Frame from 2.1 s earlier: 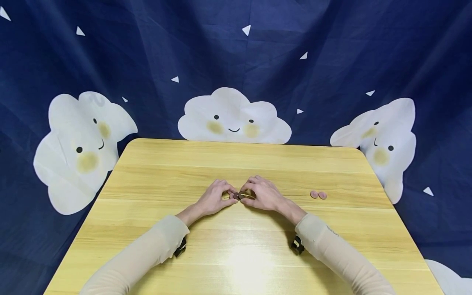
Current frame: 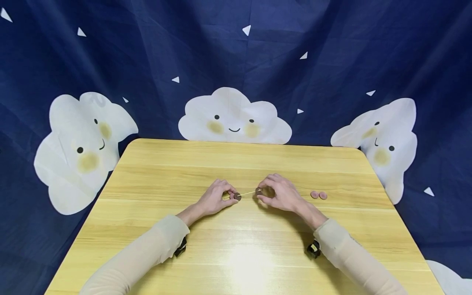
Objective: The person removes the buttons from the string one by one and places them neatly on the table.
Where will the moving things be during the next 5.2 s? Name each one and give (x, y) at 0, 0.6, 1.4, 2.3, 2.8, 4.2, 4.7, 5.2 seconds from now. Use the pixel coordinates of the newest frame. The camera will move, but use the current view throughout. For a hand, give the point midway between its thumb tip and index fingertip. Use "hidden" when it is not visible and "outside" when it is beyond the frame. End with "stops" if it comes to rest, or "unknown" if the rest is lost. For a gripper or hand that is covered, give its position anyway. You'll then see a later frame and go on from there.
dark brown button: (259, 192) (263, 191) (279, 192) (296, 193) (302, 194) (307, 194) stops
right hand: (257, 194) (263, 194) (278, 194) (296, 195) (301, 195) (307, 196) (307, 196) (299, 192)

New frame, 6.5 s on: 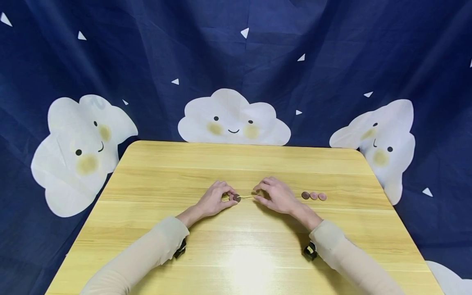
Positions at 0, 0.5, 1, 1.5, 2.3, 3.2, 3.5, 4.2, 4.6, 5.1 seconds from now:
dark brown button: (237, 198) (237, 199) (237, 199) (240, 199) (242, 200) (242, 200) (242, 200) (247, 200) (249, 200) (254, 200)
right hand: (253, 195) (246, 199) (246, 200) (248, 201) (248, 201) (240, 202) (240, 202) (245, 202) (247, 202) (252, 201)

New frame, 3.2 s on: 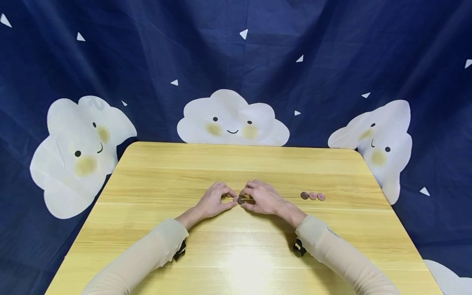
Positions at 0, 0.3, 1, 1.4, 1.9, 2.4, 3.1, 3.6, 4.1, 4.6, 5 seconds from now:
dark brown button: (241, 200) (241, 200) (246, 201) (248, 200) (253, 200) (258, 198) (266, 195) (269, 195) (272, 194) (278, 193) (286, 193)
right hand: (240, 202) (239, 202) (245, 203) (247, 202) (252, 201) (257, 199) (264, 198) (268, 197) (270, 197) (277, 195) (286, 195)

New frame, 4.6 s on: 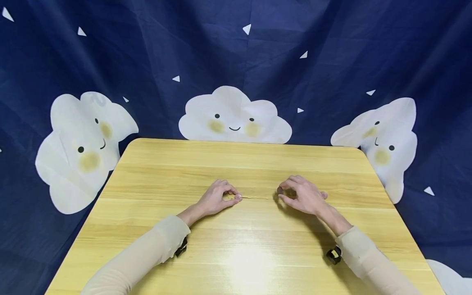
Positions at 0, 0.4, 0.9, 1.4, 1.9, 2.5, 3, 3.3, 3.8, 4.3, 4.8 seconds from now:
dark brown button: (280, 191) (288, 191) (294, 193) (297, 193) stops
right hand: (279, 193) (288, 193) (294, 194) (296, 194) (298, 194) (298, 194) (292, 191) (280, 191) (262, 193) (249, 199) (243, 200)

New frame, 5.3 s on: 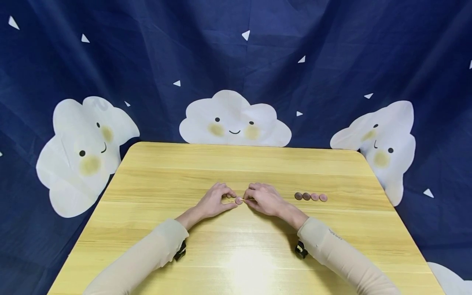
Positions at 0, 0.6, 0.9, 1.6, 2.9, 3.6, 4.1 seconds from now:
pink button: (239, 201) (239, 201) (239, 201) (239, 201) (247, 200) (258, 198) (264, 196)
right hand: (244, 202) (244, 202) (239, 202) (237, 202) (248, 202) (257, 200) (264, 198)

